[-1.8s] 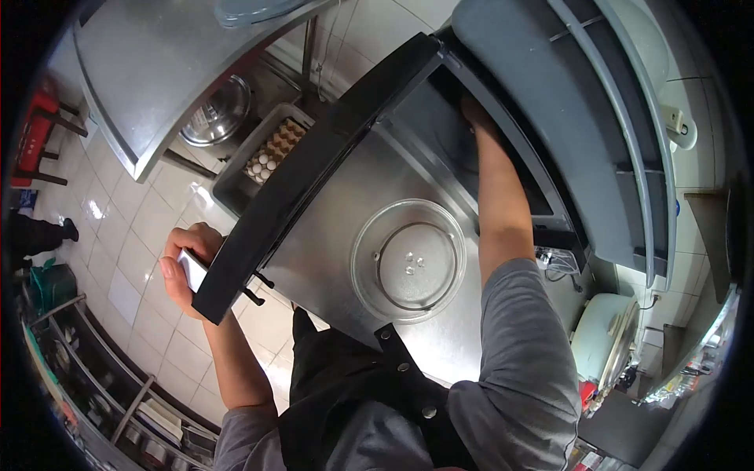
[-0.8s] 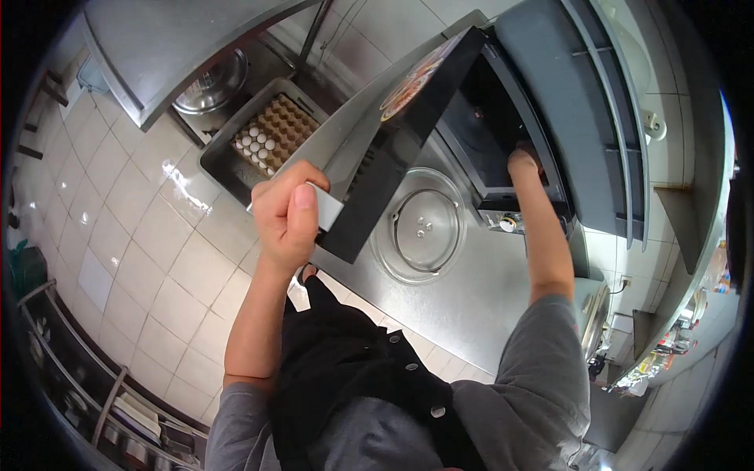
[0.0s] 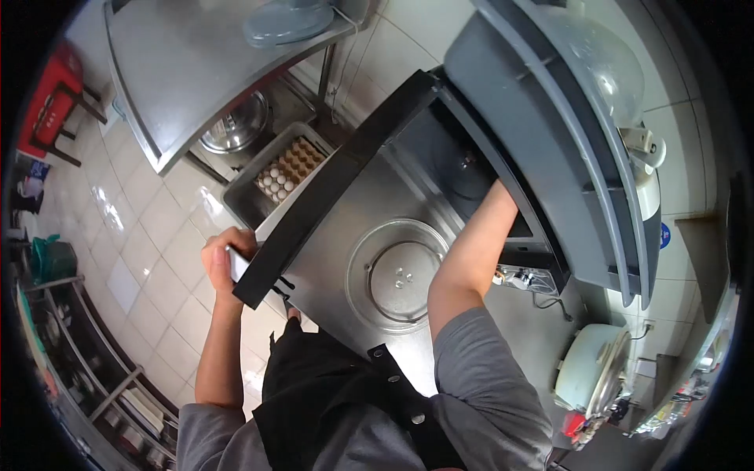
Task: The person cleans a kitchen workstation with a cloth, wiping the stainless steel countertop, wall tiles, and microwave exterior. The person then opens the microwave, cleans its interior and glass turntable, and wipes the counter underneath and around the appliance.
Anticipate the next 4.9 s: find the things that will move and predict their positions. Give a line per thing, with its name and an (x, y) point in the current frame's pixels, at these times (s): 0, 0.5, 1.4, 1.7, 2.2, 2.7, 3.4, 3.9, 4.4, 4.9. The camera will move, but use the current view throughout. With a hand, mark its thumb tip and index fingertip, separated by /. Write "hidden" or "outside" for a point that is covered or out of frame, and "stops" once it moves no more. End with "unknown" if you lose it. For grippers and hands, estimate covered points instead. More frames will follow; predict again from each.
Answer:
black microwave door: (330, 183) (327, 185) (357, 195) stops
pink cloth: (500, 179) (499, 192) (519, 223) hidden hidden hidden (454, 171) (441, 140) (432, 147) (425, 154)
left hand: (217, 247)/(243, 253) (233, 258)/(246, 261) (465, 122)/(456, 102) (463, 125)/(462, 104) (465, 124)/(458, 110) (471, 126)/(461, 114) (472, 127)/(464, 111) stops
right hand: (548, 137)/(537, 113) (551, 168)/(543, 141) (559, 213)/(557, 187) (562, 165)/(558, 140) (552, 192)/(552, 171) (565, 198)/(562, 173) (478, 146)/(473, 137) (461, 112)/(453, 108) (457, 101)/(450, 99) (437, 137)/(436, 129)

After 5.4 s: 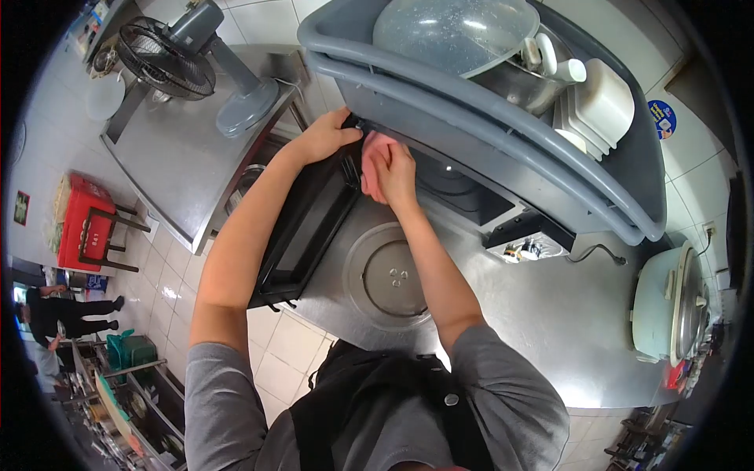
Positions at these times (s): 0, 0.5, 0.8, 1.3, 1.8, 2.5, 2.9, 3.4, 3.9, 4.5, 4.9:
pink cloth: (375, 165) (390, 179) (391, 198) (472, 248) (473, 372) (516, 349) (501, 309) (470, 191) (426, 171) (448, 185) (463, 194)
left hand: (363, 131)/(364, 116) (359, 130)/(358, 113) (361, 130)/(362, 114) (362, 132)/(359, 116) (362, 126)/(354, 101) (363, 128)/(361, 112) (365, 128)/(364, 111) (368, 130)/(364, 113) (372, 129)/(363, 123) stops
right hand: (382, 154)/(381, 143) (394, 185)/(392, 177) (386, 200)/(385, 188) (464, 251)/(466, 249) (480, 371)/(477, 361) (513, 351)/(531, 336) (497, 309)/(504, 294) (463, 159)/(477, 158) (418, 166)/(420, 153) (439, 122)/(448, 114) (443, 181)/(449, 167)

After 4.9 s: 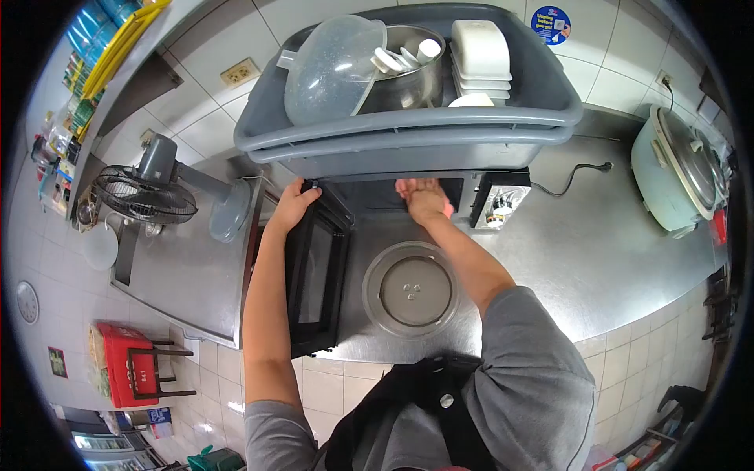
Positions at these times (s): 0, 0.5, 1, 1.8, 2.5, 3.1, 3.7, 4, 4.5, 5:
pink cloth: (422, 194) (449, 229) (494, 263) stops
glass turntable plate: (411, 288) (411, 288) (411, 289) (410, 285) (399, 235) (401, 182) (403, 179) (402, 179) (397, 184) (400, 185)
turntable roller ring: (415, 292) (415, 292) (413, 296) (406, 181) stops
left hand: (319, 186)/(313, 180) (325, 197)/(299, 174) (365, 320)/(360, 306) (380, 313)/(381, 312) (352, 264)/(355, 256) (372, 336)/(376, 329) stops
right hand: (406, 194)/(407, 180) (453, 234)/(455, 220) (441, 267)/(448, 263) (420, 186)/(423, 184) (437, 258)/(430, 251) (419, 198)/(418, 191) (419, 190)/(418, 187) (414, 192)/(416, 190) (395, 198)/(395, 174) (391, 196)/(399, 172)

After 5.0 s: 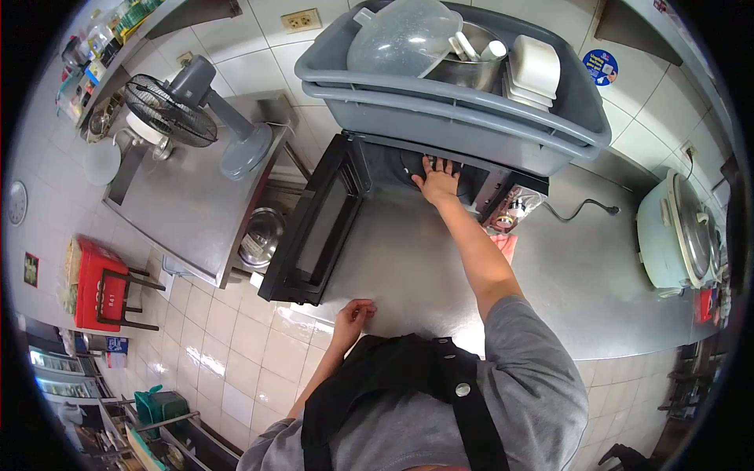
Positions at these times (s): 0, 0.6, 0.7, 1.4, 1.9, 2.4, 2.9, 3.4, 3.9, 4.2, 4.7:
black microwave door: (316, 224) (316, 224) (316, 224) (363, 233) (420, 185) (415, 179) stops
pink cloth: (503, 246) (487, 247) (477, 253) (453, 316) (568, 308) (552, 258) (530, 247) (544, 272) stops
black power cord: (577, 211) (577, 211) (577, 211) (577, 211) (577, 211) (577, 211) (577, 211) (569, 223) (586, 256) (548, 272) (460, 233)
left hand: (364, 304)/(370, 300) (259, 274)/(256, 258) (263, 273)/(266, 259) (356, 308)/(359, 292) (499, 210)/(491, 205) (504, 194)/(497, 192) (493, 190)/(485, 188) (495, 234)/(491, 220) (556, 298)/(558, 275) (512, 298)/(516, 288) (357, 226)/(362, 220)
right hand: (413, 174)/(426, 154) (481, 250)/(494, 238) (463, 256)/(479, 240) (462, 329)/(457, 314) (564, 304)/(573, 303) (567, 251)/(562, 246) (544, 229)/(538, 229) (579, 222)/(578, 213) (571, 231)/(573, 221) (557, 234)/(567, 221) (495, 255)/(494, 247)

